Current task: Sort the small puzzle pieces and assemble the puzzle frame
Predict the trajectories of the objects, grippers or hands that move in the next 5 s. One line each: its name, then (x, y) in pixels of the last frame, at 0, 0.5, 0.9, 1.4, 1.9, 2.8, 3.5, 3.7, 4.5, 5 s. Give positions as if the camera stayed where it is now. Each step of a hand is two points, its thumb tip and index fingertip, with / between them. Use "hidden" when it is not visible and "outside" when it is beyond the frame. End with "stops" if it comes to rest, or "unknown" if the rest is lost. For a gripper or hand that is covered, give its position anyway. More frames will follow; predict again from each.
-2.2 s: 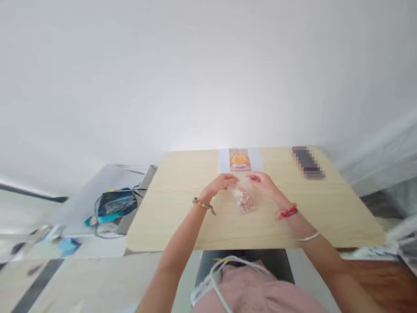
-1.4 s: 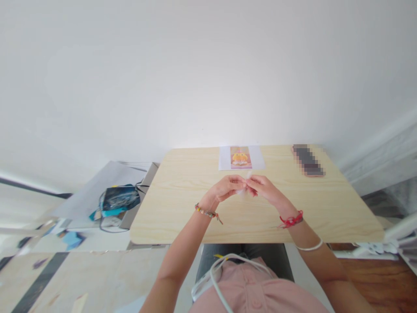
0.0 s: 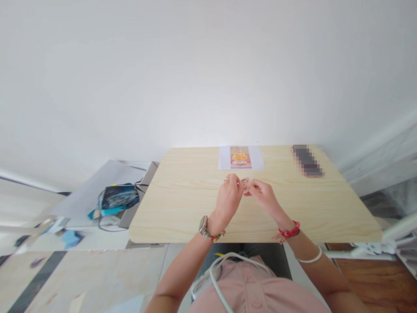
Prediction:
clear plastic bag: (245, 185) (245, 191) (242, 193) (238, 185) (238, 184) (240, 180) (239, 177) (240, 175) (241, 171) (242, 165)
pile of small puzzle pieces: hidden (249, 191) (240, 192) (237, 188) (239, 189) (243, 193) (245, 192) (245, 192) (243, 195) (243, 195)
left hand: (238, 184)/(240, 187) (247, 214)/(247, 179) (231, 201)/(239, 184) (228, 186)/(239, 179) (229, 180)/(241, 177) (227, 173)/(248, 162) (234, 177)/(233, 168) (235, 176)/(232, 165) (236, 181)/(236, 182) (237, 183)/(237, 181)
right hand: (247, 188)/(250, 194) (253, 191)/(248, 191) (252, 194)/(253, 198) (244, 181)/(242, 181) (246, 180)/(245, 181) (250, 180)/(248, 181) (250, 182)/(249, 183) (249, 182)/(248, 183) (253, 180)/(252, 181) (249, 182)/(251, 185)

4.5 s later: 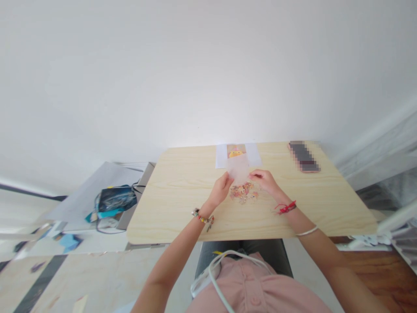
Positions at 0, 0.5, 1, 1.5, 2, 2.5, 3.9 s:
clear plastic bag: (238, 169) (238, 163) (237, 165) (226, 163) (189, 157) stops
left hand: (233, 179)/(233, 180) (234, 181)/(235, 179) (236, 181)/(235, 185) (230, 181)/(228, 185) (189, 164)/(187, 164) (188, 165)/(182, 159) (229, 195)/(230, 188)
right hand: (250, 177)/(249, 178) (246, 180)/(248, 182) (242, 183)/(242, 184) (234, 180)/(236, 184) (197, 166)/(198, 170) (197, 158)/(200, 155) (265, 191)/(261, 186)

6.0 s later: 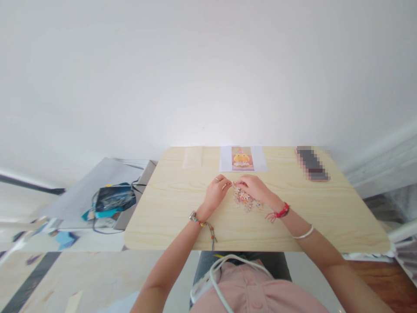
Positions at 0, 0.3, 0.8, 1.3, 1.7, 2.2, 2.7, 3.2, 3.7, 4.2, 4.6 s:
purple puzzle piece: hidden hidden hidden (235, 185) (240, 185) (257, 181) (257, 178) (256, 178) hidden hidden hidden
pale purple puzzle piece: hidden hidden hidden hidden hidden hidden hidden hidden (252, 180) (255, 179) (259, 176)
left hand: (231, 185)/(231, 186) (227, 179)/(228, 181) (227, 183)/(231, 180) (232, 184)/(233, 186) (237, 185)/(238, 189) (252, 181)/(251, 182) (252, 177)/(252, 179) (235, 182)/(236, 181) (246, 183)/(248, 181) (250, 182)/(250, 182) (253, 177)/(254, 177)
right hand: (239, 186)/(238, 188) (234, 178)/(234, 179) (238, 180)/(239, 183) (239, 186)/(238, 188) (245, 186)/(242, 188) (262, 181)/(260, 183) (261, 179)/(260, 181) (256, 186)/(254, 187) (257, 184)/(255, 188) (261, 183)/(258, 182) (264, 178)/(262, 181)

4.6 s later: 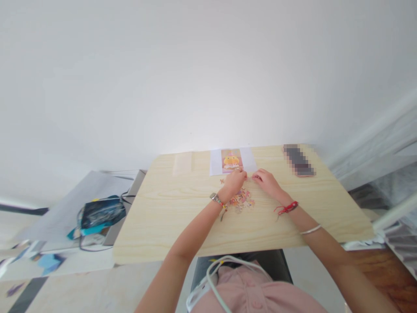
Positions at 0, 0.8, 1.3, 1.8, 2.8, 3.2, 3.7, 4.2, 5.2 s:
orange puzzle piece: hidden hidden hidden (239, 182) (222, 182) hidden hidden hidden hidden
yellow-orange puzzle piece: hidden hidden hidden hidden hidden hidden hidden (238, 183) (220, 181)
left hand: (244, 178)/(245, 179) (231, 185)/(233, 186) (234, 184)/(235, 184) (235, 182)/(236, 181) (217, 184)/(217, 186) (224, 183)/(225, 183) (235, 182)/(234, 188) (236, 184)/(235, 187) (216, 182)/(216, 184)
right hand: (255, 179)/(253, 181) (245, 187)/(244, 190) (243, 188)/(241, 190) (241, 182)/(240, 185) (228, 181)/(228, 184) (240, 183)/(239, 185) (242, 181)/(242, 183) (243, 184)/(243, 187) (223, 180)/(224, 183)

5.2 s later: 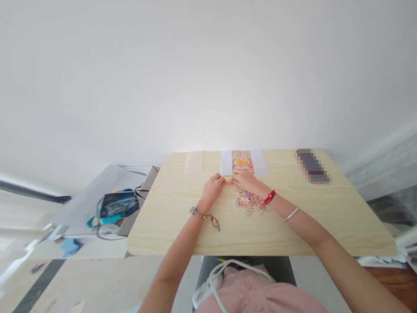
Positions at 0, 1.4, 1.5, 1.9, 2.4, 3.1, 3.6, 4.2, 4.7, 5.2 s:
yellow puzzle piece: hidden hidden hidden hidden hidden hidden (240, 186) (230, 179) (230, 182) hidden
left hand: (225, 182)/(225, 185) (224, 179)/(224, 180) (224, 181)/(225, 182) (225, 185)/(225, 183) (232, 189)/(235, 186) (237, 187)/(238, 188) (236, 188)/(236, 190) (224, 181)/(225, 182) (225, 186)/(227, 182) (233, 189)/(234, 190)
right hand: (232, 181)/(233, 183) (232, 177)/(232, 179) (233, 178)/(233, 180) (240, 181)/(239, 183) (245, 188)/(242, 190) (245, 184)/(244, 187) (244, 187)/(244, 188) (233, 179)/(232, 181) (241, 184)/(238, 183) (239, 188)/(238, 189)

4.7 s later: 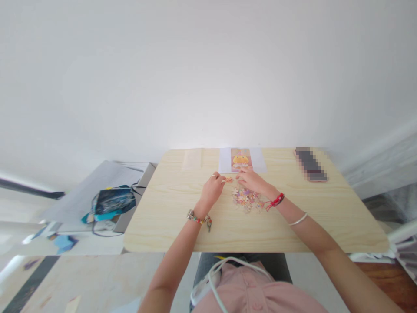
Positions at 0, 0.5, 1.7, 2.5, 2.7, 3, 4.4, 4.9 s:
left hand: (224, 183)/(226, 180) (232, 186)/(232, 187) (230, 180)/(230, 181) (222, 184)/(222, 184) (221, 184)/(222, 183) (226, 192)/(228, 189) (249, 186)/(248, 183) (245, 182)/(246, 179)
right hand: (239, 181)/(236, 181) (238, 185)/(236, 186) (236, 180)/(236, 183) (233, 182)/(233, 184) (236, 190)/(235, 189) (235, 194)/(236, 193) (255, 186)/(252, 183) (261, 183)/(259, 180)

